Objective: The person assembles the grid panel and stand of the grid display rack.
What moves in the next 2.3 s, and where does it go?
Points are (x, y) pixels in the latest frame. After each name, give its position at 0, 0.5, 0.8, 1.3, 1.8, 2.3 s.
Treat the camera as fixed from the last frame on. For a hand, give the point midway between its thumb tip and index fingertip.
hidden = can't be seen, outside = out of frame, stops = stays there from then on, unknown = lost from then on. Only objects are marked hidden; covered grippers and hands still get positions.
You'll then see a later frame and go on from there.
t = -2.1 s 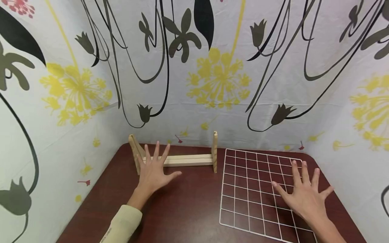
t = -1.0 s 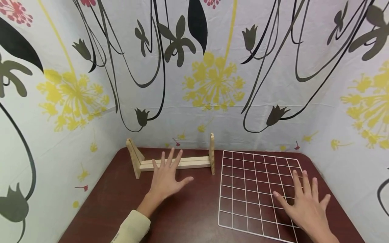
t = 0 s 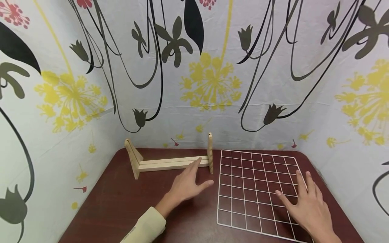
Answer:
left hand: (210, 169) (216, 169) (217, 168) (220, 175) (222, 185) (221, 185)
right hand: (292, 181) (298, 182) (302, 184) (306, 197) (312, 209) (315, 212)

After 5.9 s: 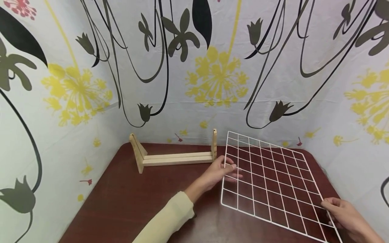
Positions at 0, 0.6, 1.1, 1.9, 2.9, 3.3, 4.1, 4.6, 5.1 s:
white wire grid panel: (271, 181) (270, 171) (262, 165) (245, 162) (237, 158) (239, 158) (241, 159) stops
left hand: (238, 164) (231, 153) (215, 147) (200, 152) (196, 150) (198, 150) (198, 151) stops
right hand: (323, 205) (325, 196) (323, 188) (305, 184) (295, 179) (298, 180) (298, 175) (270, 169) (246, 155)

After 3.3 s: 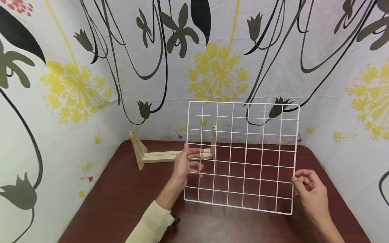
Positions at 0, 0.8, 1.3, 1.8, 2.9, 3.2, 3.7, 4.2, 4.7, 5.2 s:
white wire grid panel: (239, 155) (240, 155) (243, 158) (242, 155) (247, 155) (248, 156) (249, 158) (251, 156) (255, 156) (256, 157)
left hand: (198, 147) (198, 148) (200, 150) (200, 150) (202, 151) (202, 152) (203, 153) (205, 153) (194, 150) (177, 145)
right hand: (298, 176) (297, 171) (269, 165) (245, 152) (236, 137) (236, 139) (240, 138) (243, 137) (248, 136) (249, 136)

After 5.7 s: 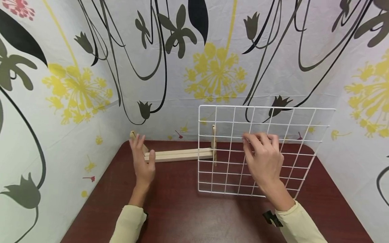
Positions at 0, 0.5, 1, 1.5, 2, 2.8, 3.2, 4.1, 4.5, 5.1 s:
white wire grid panel: (254, 157) (255, 156) (252, 155) (250, 154) (250, 153) (252, 155) (256, 152) (260, 152) (261, 154) (265, 155)
wooden rack stand: (178, 155) (178, 155) (178, 155) (178, 155) (180, 155) (190, 155) (198, 155) (215, 154) (218, 152) (219, 150)
left hand: (153, 143) (131, 135) (131, 136) (133, 136) (136, 136) (148, 135) (157, 134) (174, 131) (178, 131) (182, 130)
right hand: (248, 136) (249, 137) (244, 138) (243, 141) (244, 142) (248, 142) (251, 140) (252, 140) (253, 141) (257, 143)

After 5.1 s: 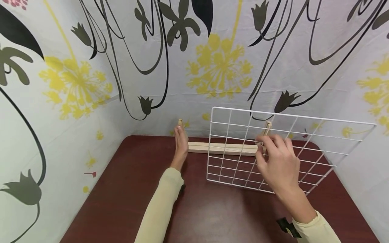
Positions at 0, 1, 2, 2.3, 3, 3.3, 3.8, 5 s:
white wire grid panel: (271, 155) (276, 155) (258, 120) (253, 111) (241, 94) (232, 96) (232, 99) (229, 93)
right hand: (263, 142) (268, 142) (249, 107) (244, 98) (227, 85) (220, 87) (219, 90) (215, 83)

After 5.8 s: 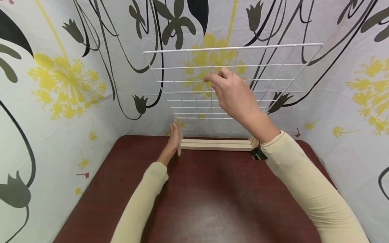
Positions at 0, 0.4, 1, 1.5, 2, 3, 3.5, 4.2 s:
white wire grid panel: (224, 90) (224, 89) (223, 88) (223, 88) (224, 85) (224, 78) (223, 78) (223, 82)
left hand: (178, 122) (172, 97) (165, 70) (169, 70) (170, 67) (173, 56) stops
right hand: (213, 82) (214, 81) (213, 80) (211, 81) (235, 71) (294, 45) (282, 46) (277, 56)

